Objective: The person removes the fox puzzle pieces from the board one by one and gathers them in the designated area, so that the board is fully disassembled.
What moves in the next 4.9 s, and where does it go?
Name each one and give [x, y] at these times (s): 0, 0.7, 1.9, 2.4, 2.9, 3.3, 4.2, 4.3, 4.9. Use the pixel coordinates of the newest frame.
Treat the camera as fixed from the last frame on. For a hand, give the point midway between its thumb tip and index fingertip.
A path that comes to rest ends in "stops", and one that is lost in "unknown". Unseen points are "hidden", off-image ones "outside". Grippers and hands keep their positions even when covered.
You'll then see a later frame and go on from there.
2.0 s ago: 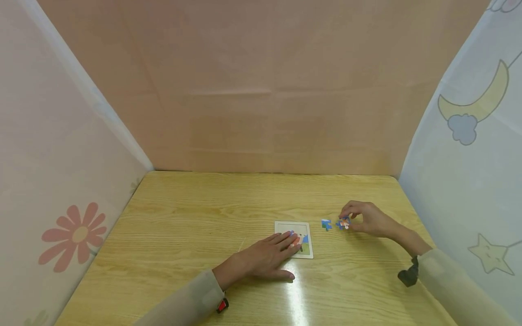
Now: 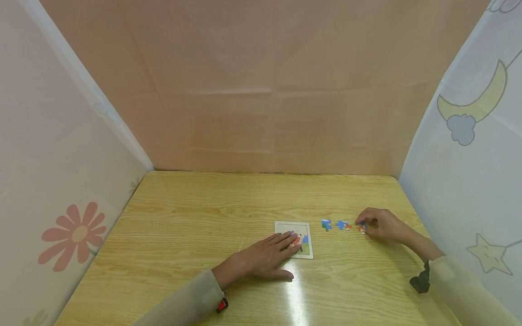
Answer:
left hand: [303, 263] [302, 263] [290, 276] unknown
right hand: [367, 230] [354, 224] [307, 228] [293, 232] [287, 238] stops

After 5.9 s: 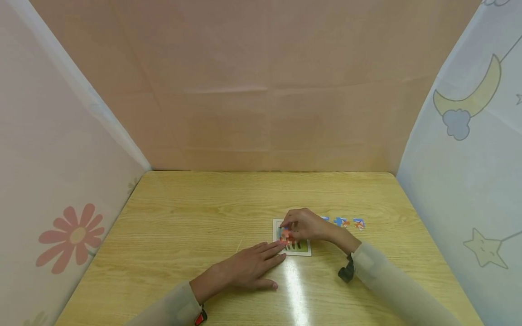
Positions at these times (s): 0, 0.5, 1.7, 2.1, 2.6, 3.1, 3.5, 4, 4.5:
green and orange edge puzzle piece: [285, 234] [292, 233] [315, 235] [322, 236] [328, 236] [328, 236] [328, 236] hidden hidden
right hand: [290, 234] [297, 234] [321, 237] [329, 238] [334, 239] [334, 239] [334, 239] [322, 234] [307, 232]

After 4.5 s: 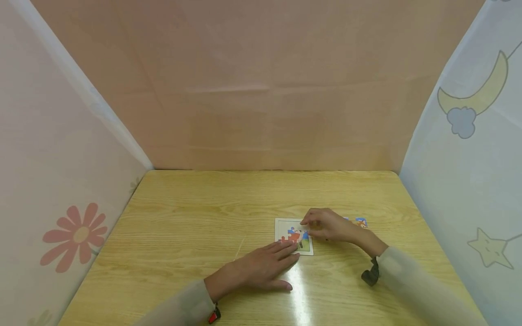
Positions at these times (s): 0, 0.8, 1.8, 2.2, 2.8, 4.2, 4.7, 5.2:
orange and blue fox body puzzle piece: [294, 235] [294, 235] [294, 235] [294, 235] [293, 234] [312, 233] [323, 234] [332, 234]
right hand: [309, 232] [299, 235] [299, 236] [299, 235] [298, 233] [319, 231] [331, 231] [340, 232]

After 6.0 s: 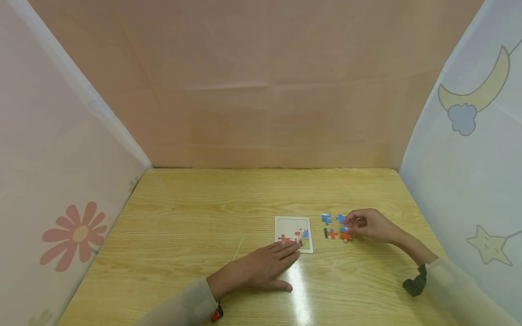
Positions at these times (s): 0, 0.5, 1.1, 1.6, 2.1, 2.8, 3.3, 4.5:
right hand: [353, 231] [355, 231] [354, 233] [353, 232] [336, 228] [314, 228] [308, 233] [309, 236]

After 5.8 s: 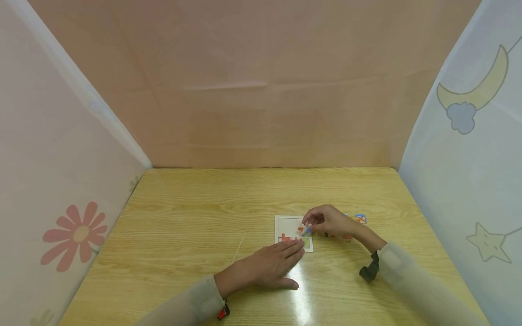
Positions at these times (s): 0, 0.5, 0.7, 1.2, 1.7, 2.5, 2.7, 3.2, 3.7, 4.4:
blue, green and white fox chest puzzle piece: [304, 230] [312, 229] [316, 229] [327, 230] [340, 229] [355, 231] [359, 231] [364, 233] stops
right hand: [311, 230] [318, 229] [321, 228] [333, 229] [346, 229] [362, 230] [366, 230] [372, 233] stops

